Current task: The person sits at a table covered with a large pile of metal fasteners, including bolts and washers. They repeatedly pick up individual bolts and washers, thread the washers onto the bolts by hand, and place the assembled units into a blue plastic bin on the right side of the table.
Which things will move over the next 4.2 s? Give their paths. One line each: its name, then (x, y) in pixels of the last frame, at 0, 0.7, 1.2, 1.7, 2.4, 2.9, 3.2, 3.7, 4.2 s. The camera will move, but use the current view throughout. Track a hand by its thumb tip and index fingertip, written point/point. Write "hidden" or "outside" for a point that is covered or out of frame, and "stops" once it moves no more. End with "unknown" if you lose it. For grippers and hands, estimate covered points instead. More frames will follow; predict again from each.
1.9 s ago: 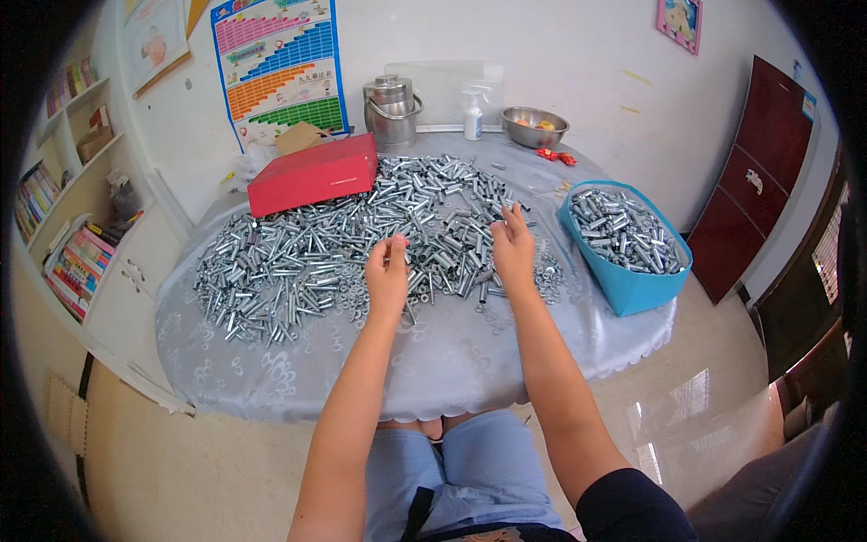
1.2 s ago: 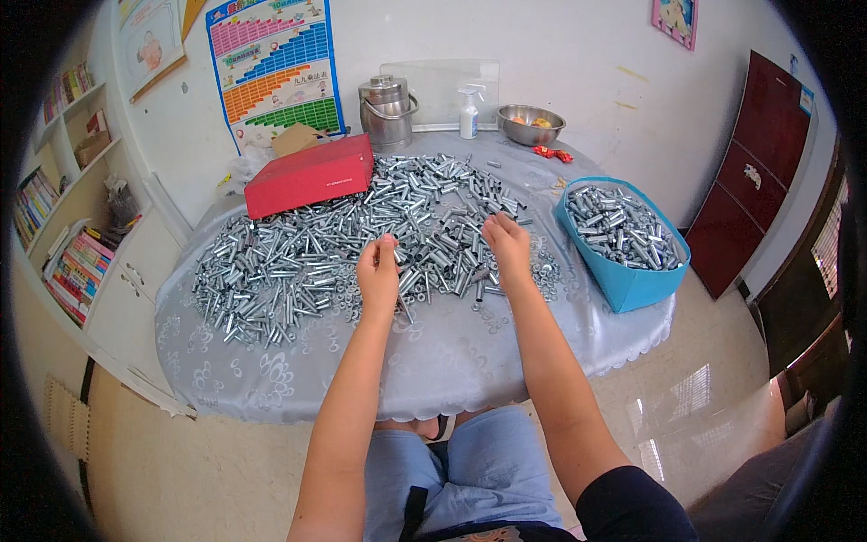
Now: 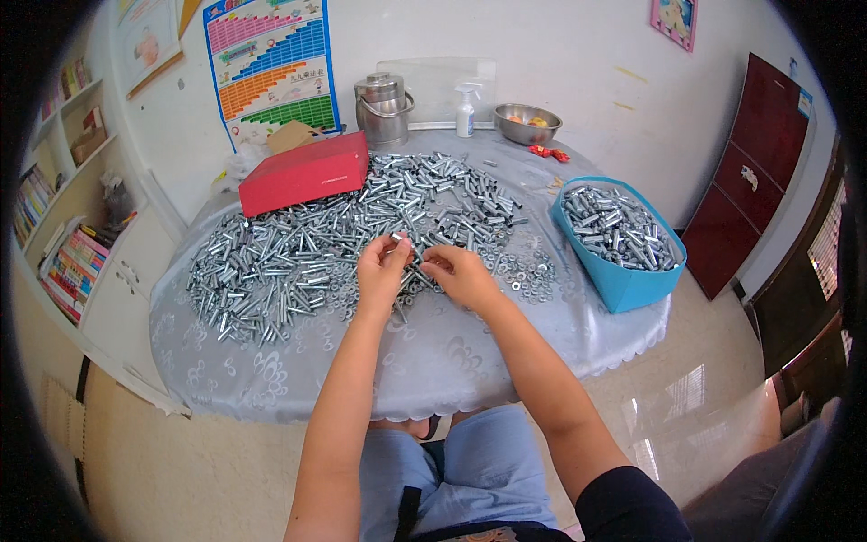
silver sleeved bolt: (400, 243) (416, 250) (408, 249) (413, 252) (432, 256) (437, 260) (436, 258) (439, 261) (447, 270)
flat metal washer: (421, 262) (425, 242) hidden hidden hidden hidden hidden hidden hidden
small metal lock washer: hidden hidden hidden hidden hidden hidden hidden (490, 268) (466, 256)
left hand: (403, 239)/(404, 237) (422, 258)/(418, 246) (414, 253)/(405, 242) (423, 259)/(417, 247) (438, 260)/(436, 254) (443, 264)/(442, 258) (441, 263)/(442, 257) (446, 266)/(445, 258) (454, 278)/(453, 266)
right hand: (426, 268)/(429, 259) (437, 247)/(443, 226) (449, 258)/(444, 250) (487, 237)/(485, 231) (492, 265)/(493, 258) (504, 271)/(493, 260) (509, 273)/(494, 260) (495, 268)/(496, 261) (473, 254)/(470, 251)

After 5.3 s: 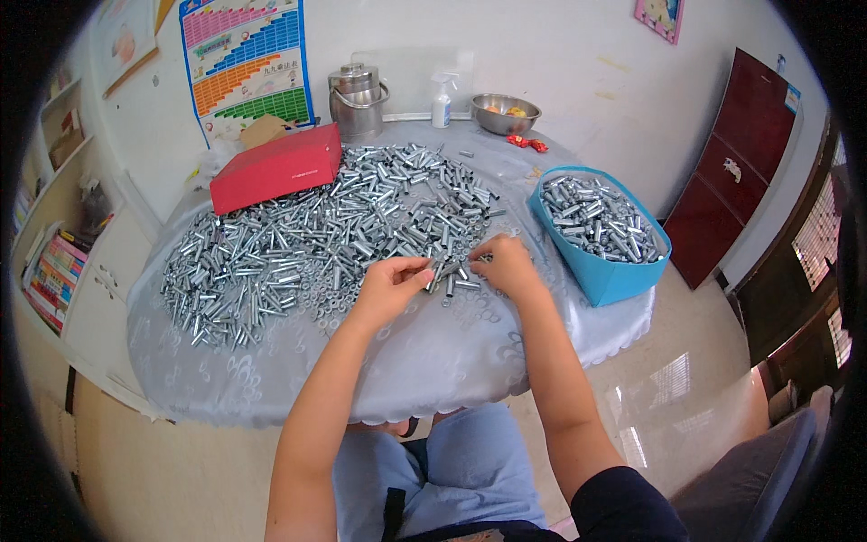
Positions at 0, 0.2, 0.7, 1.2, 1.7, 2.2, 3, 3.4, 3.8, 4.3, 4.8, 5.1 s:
small silver nut: hidden (470, 260) (453, 245) (443, 254) (442, 253) (441, 252) (440, 250) (439, 251) (440, 259) (440, 268) stops
right hand: (476, 265)/(476, 257) (475, 267)/(473, 259) (460, 252)/(458, 245) (451, 261)/(446, 251) (450, 259)/(444, 250) (453, 288)/(447, 275) (450, 257)/(448, 243) (448, 258)/(444, 248) (446, 265)/(444, 257) (443, 267)/(453, 280) stops

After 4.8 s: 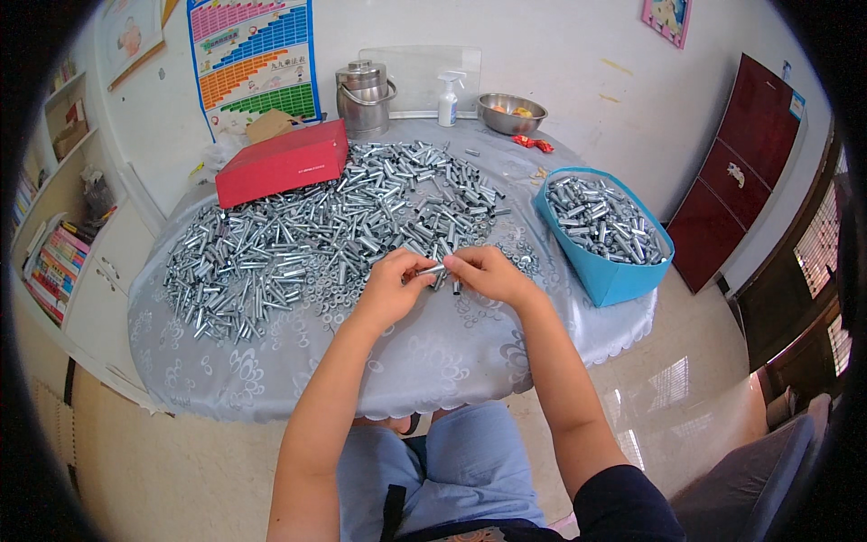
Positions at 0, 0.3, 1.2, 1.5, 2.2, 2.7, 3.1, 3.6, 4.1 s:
silver sleeved bolt: (431, 270) (432, 270) (433, 271) (428, 268) (414, 260) stops
left hand: (431, 279)/(430, 267) (431, 279)/(430, 267) (432, 280)/(430, 268) (428, 278)/(427, 266) (418, 270)/(415, 257) (424, 267)/(422, 254) stops
right hand: (447, 266)/(456, 278) (449, 265)/(461, 281) (449, 260)/(458, 278) (447, 264)/(449, 276) (445, 272)/(447, 261) (497, 316)/(496, 305) (499, 301)/(498, 292) (451, 228)/(448, 229) (439, 243)/(433, 234)

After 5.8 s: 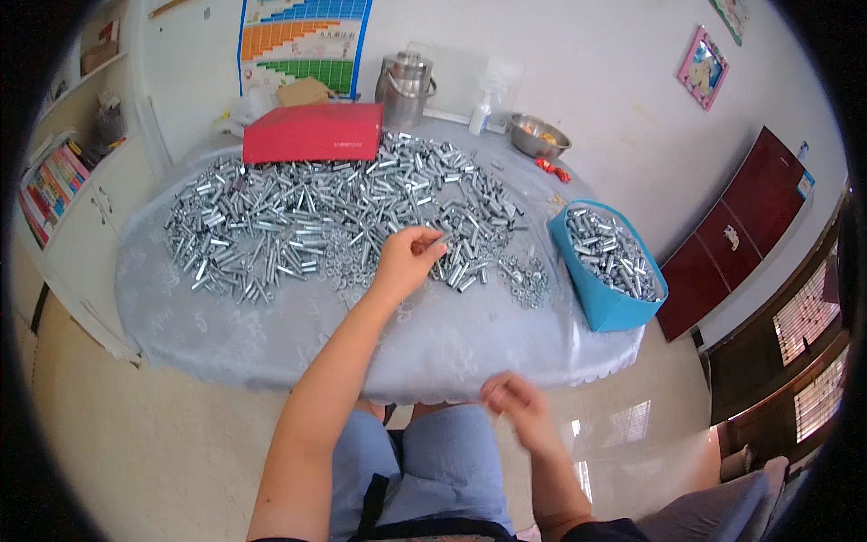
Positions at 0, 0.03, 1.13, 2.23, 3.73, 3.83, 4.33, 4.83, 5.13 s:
silver metal sleeve: (496, 394) (508, 364) hidden hidden hidden hidden hidden hidden hidden
right hand: (491, 391)/(484, 391) (500, 361)/(494, 362) (449, 283)/(449, 272) (453, 274)/(450, 266) (461, 242)/(456, 233) (460, 242)/(455, 236) (460, 243)/(461, 251) (558, 403)/(531, 411) (470, 405)/(436, 402)

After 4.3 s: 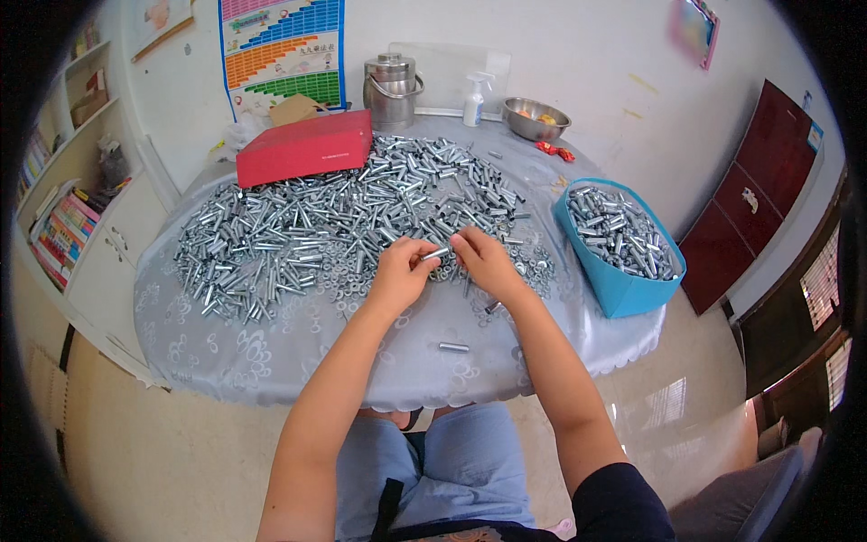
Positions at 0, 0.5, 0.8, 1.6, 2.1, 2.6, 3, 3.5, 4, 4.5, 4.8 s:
silver sleeved bolt: (435, 253) (431, 244) (429, 242) (427, 238) (420, 235) (434, 244) (437, 248) (436, 250) (443, 250) (431, 256) (433, 260)
small silver nut: hidden hidden hidden hidden hidden (450, 242) (452, 241) (452, 242) (458, 248) (446, 256) (446, 260)
silver metal sleeve: (454, 347) (454, 347) (454, 347) (422, 370) hidden hidden hidden hidden hidden hidden hidden
left hand: (437, 262)/(434, 251) (437, 251)/(432, 240) (435, 248)/(430, 237) (436, 245)/(431, 234) (432, 243)/(428, 231) (437, 252)/(433, 240) (436, 256)/(434, 244) (436, 258)/(435, 247) (440, 254)/(439, 253) (419, 238)/(416, 268) (422, 242)/(416, 270)
right hand: (454, 241)/(458, 249) (567, 401)/(539, 410) (482, 405)/(447, 405) (467, 378)/(472, 360) (537, 185)/(557, 168) (455, 256)/(452, 226) (460, 245)/(454, 235) (459, 250)/(454, 241) (459, 242)/(459, 257) (448, 257)/(447, 255) (443, 262)/(449, 270)

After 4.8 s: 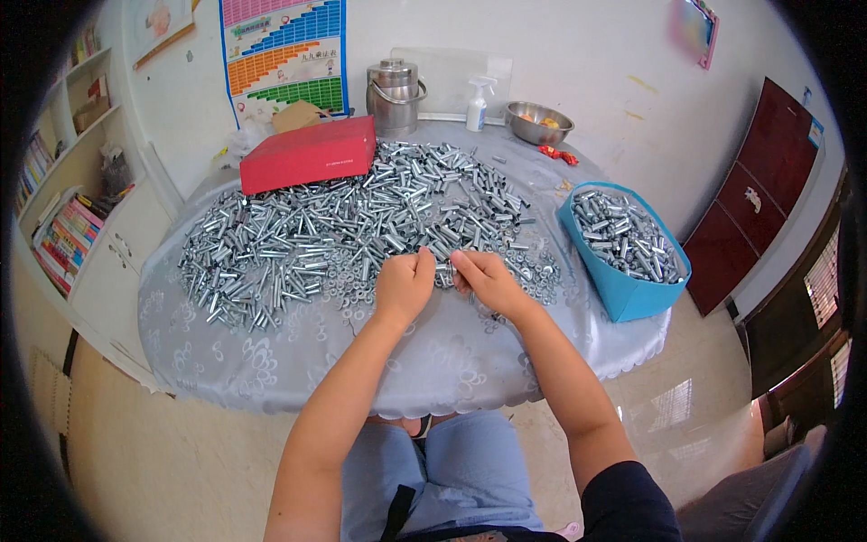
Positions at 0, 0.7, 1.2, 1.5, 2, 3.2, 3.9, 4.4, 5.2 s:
silver sleeved bolt: (438, 267) (442, 269) (439, 273) (440, 273) (438, 271) (437, 264) (454, 249) hidden hidden
small silver nut: (451, 267) (453, 269) (452, 275) (448, 273) (450, 272) (451, 265) (471, 249) hidden hidden
left hand: (426, 249)/(421, 277) (431, 252)/(424, 279) (429, 252)/(423, 279) (431, 254)/(424, 280) (428, 251)/(422, 280) (422, 238)/(424, 275) (431, 248)/(429, 273) (423, 241)/(425, 272) (429, 284)/(438, 276)
right hand: (448, 268)/(454, 277) (448, 279)/(453, 284) (442, 288)/(448, 287) (444, 282)/(447, 286) (446, 268)/(454, 286) (449, 260)/(462, 284) (479, 233)/(497, 266) (615, 212)/(591, 221) (488, 283)/(482, 275)

